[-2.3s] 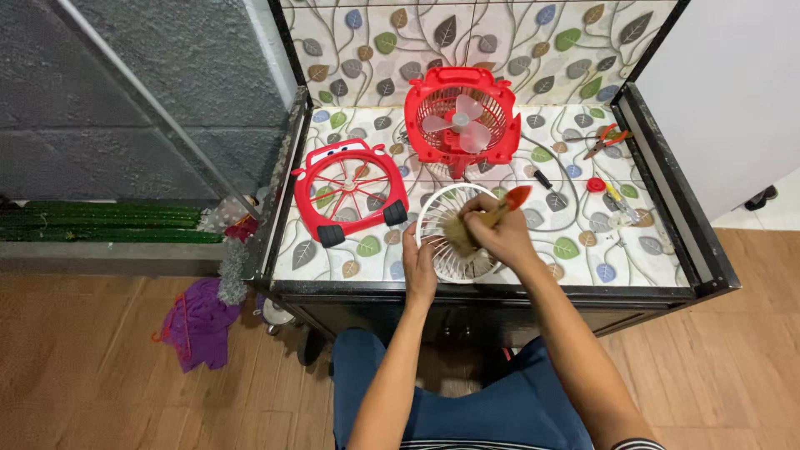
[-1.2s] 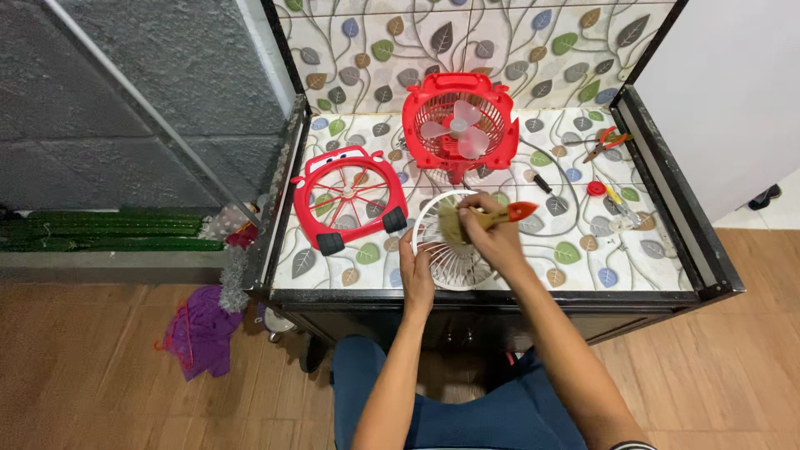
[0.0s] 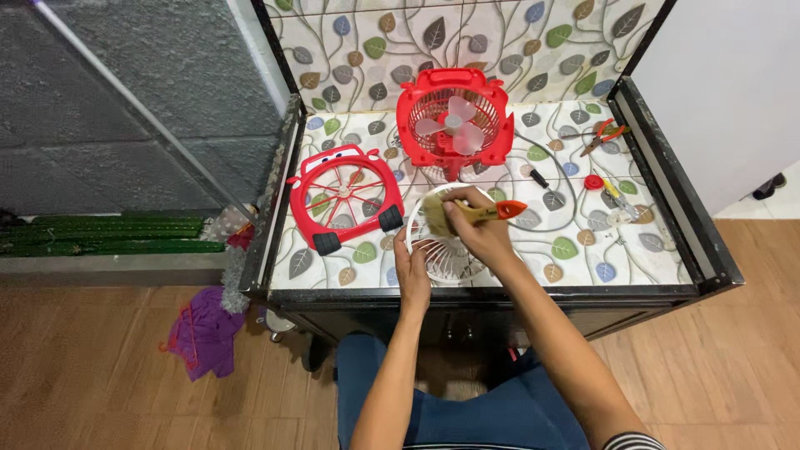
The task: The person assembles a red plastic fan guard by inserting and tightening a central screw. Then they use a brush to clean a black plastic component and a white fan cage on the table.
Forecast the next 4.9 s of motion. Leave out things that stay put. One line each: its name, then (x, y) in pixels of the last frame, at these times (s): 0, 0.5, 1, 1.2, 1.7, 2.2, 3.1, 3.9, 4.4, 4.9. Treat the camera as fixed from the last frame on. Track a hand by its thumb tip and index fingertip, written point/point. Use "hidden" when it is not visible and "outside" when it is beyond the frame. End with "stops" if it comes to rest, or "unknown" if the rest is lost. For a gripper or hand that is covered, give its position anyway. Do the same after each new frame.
white round fan cage: (451, 234) (452, 236) (455, 237) (453, 238) (460, 252) (461, 266) (466, 267) stops
paintbrush with orange-tipped handle: (472, 214) (477, 200) (493, 200) (490, 212) (529, 243) (535, 242) (485, 210) (486, 191) stops
left hand: (419, 249)/(414, 226) (417, 247)/(412, 227) (420, 250)/(414, 227) (417, 250)/(413, 225) (426, 253)/(420, 218) (436, 233)/(435, 221) (435, 231)/(442, 218) (436, 233)/(439, 223) stops
right hand: (449, 207)/(448, 204) (455, 200)/(452, 191) (465, 195)/(461, 191) (466, 207)/(465, 208) (510, 231)/(501, 232) (508, 252)/(504, 231) (476, 225)/(473, 208) (468, 200)/(477, 186) (465, 205)/(473, 195) (468, 205)/(478, 190)

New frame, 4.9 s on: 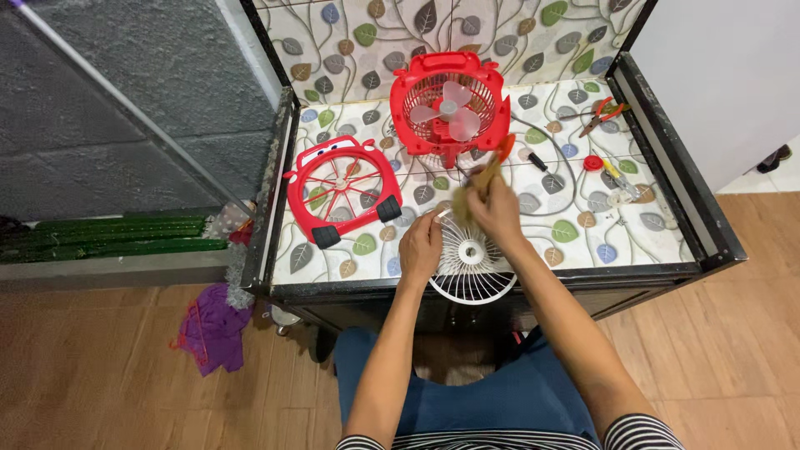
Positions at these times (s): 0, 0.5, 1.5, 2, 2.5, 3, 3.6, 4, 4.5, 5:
paintbrush with orange-tipped handle: (484, 179) (495, 190) (494, 212) (494, 211) (487, 215) (490, 205) (508, 214) (503, 215) (488, 219) (493, 211)
right hand: (469, 190)/(478, 174) (468, 194)/(483, 178) (475, 209)/(487, 199) (475, 210)/(484, 200) (473, 214)/(479, 200) (477, 209)/(484, 194) (489, 212)/(495, 200) (486, 215)/(493, 203) (478, 220)/(484, 207) (482, 215)/(488, 199)

